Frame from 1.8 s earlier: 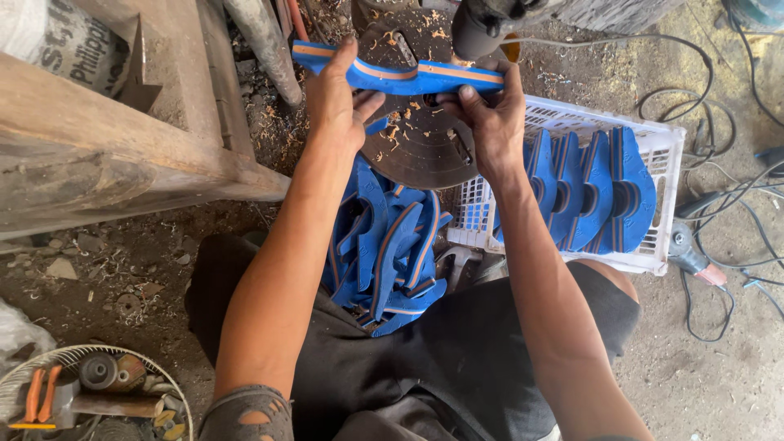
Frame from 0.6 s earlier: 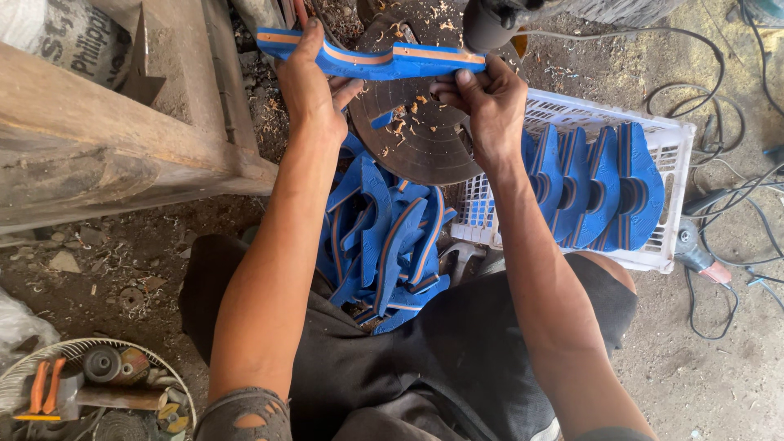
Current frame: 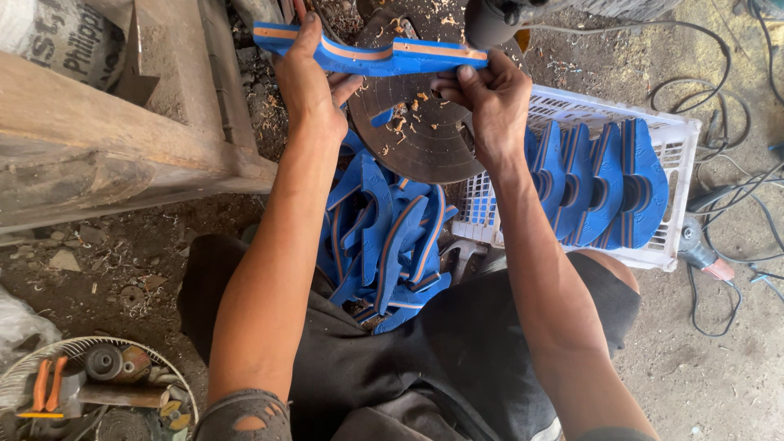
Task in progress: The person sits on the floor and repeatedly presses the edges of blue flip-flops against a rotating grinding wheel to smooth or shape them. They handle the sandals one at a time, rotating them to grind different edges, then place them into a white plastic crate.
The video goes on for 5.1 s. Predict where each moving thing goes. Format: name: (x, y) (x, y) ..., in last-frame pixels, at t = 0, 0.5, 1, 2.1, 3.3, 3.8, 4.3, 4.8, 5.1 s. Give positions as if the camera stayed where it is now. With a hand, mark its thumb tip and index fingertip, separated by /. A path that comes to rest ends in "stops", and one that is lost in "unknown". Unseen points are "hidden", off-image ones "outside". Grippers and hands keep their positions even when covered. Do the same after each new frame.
blue curved foam piece with orange stripe: (371, 59) (371, 57) (371, 54) (373, 51) (395, 113) (433, 168) (412, 259) (394, 260) (394, 260)
blue curved foam piece with orange stripe: (550, 170) (550, 170) (550, 170) (550, 170) (550, 170) (550, 170) (550, 170) (564, 167) (581, 122)
left hand: (308, 23)/(298, 23) (310, 19)/(302, 16) (309, 16)/(294, 16) (308, 11)/(297, 9) (341, 69)/(313, 50) (410, 126)/(372, 74) (456, 253)/(461, 218) (442, 215)/(421, 211) (453, 135)/(429, 151)
right hand: (462, 63)/(457, 60) (461, 67)/(460, 51) (463, 66)/(463, 53) (463, 61)/(467, 35) (477, 137)/(463, 127) (517, 158)/(502, 178) (519, 211)/(538, 189) (539, 186)/(563, 174) (567, 175)/(585, 166)

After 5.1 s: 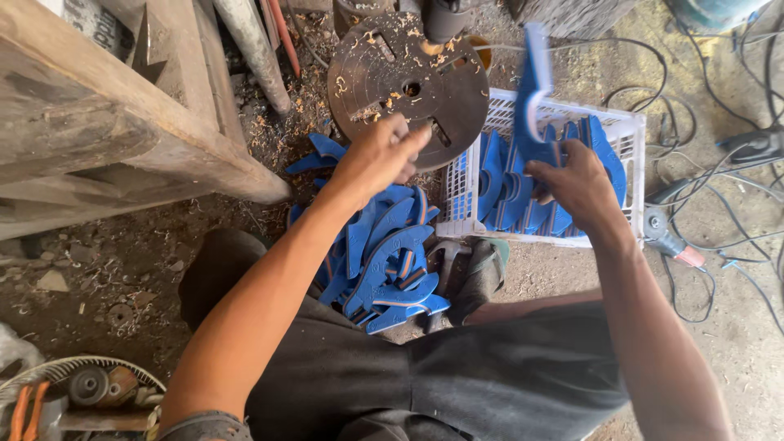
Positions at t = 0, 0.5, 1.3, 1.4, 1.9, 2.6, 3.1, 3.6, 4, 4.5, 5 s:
blue curved foam piece with orange stripe: (533, 110) (390, 93) (381, 67) (381, 67) (378, 66) (378, 67) (378, 65) stops
left hand: (425, 131)/(406, 150) (357, 65)/(365, 75) (345, 49)/(355, 59) (345, 48)/(357, 58) (345, 46)/(358, 59) (344, 47)/(357, 57) (343, 45)/(353, 49) (342, 43)/(355, 53) (341, 41)/(354, 51) (343, 46)/(355, 55) (341, 38)/(356, 50)
right hand: (531, 166)/(546, 158) (448, 114)/(457, 95) (445, 76)/(446, 67) stops

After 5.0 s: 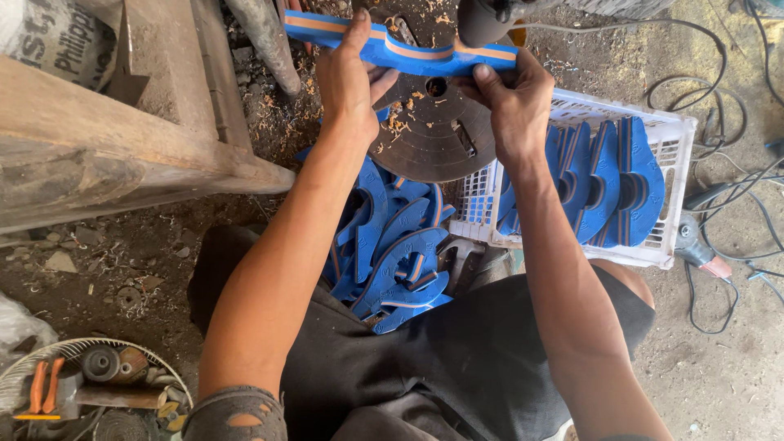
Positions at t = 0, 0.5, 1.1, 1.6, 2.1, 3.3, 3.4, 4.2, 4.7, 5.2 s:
blue curved foam piece with orange stripe: (402, 58) (402, 57) (402, 58) (402, 55) (391, 62) (361, 60) stops
left hand: (359, 19)/(376, 30) (359, 17)/(373, 26) (359, 18)/(373, 22) (361, 14)/(373, 23) (362, 28)/(355, 29) (324, 24)/(331, 28) (325, 24)/(332, 28) (324, 26)/(331, 30) (323, 25)/(313, 20) (322, 20)/(315, 21)
right hand: (478, 65)/(478, 60) (480, 64)/(484, 64) (481, 65)/(483, 59) (480, 65)/(489, 45) (454, 80)/(471, 59) (447, 68)/(442, 56) (447, 68)/(443, 56) (451, 67)/(446, 61) stops

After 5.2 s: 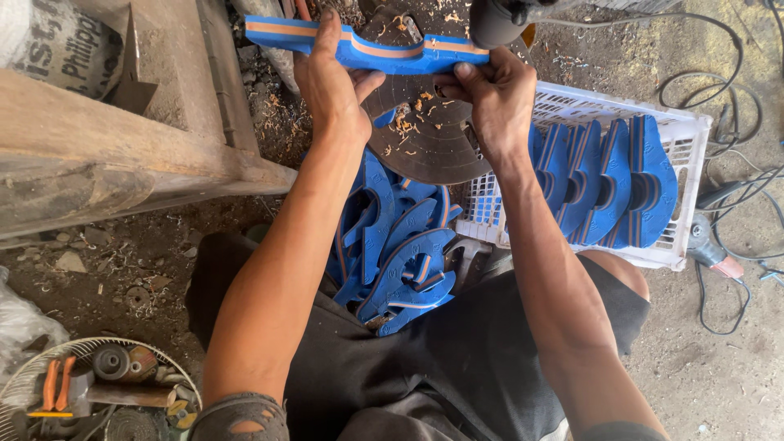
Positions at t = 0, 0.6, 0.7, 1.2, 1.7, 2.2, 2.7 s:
blue curved foam piece with orange stripe: (369, 55) (371, 54) (370, 54) (373, 49) (398, 90) (389, 119) (449, 154)
left hand: (329, 19)/(322, 19) (329, 16)/(323, 16) (328, 16)/(323, 15) (335, 12)/(319, 8) (389, 62)/(367, 56) (357, 62)/(346, 44) (408, 85)/(440, 147)
right hand: (463, 62)/(459, 59) (466, 61)/(463, 60) (466, 60)/(464, 61) (459, 60)/(466, 42) (449, 88)/(459, 88) (472, 112)/(457, 120) (511, 99)/(509, 87)

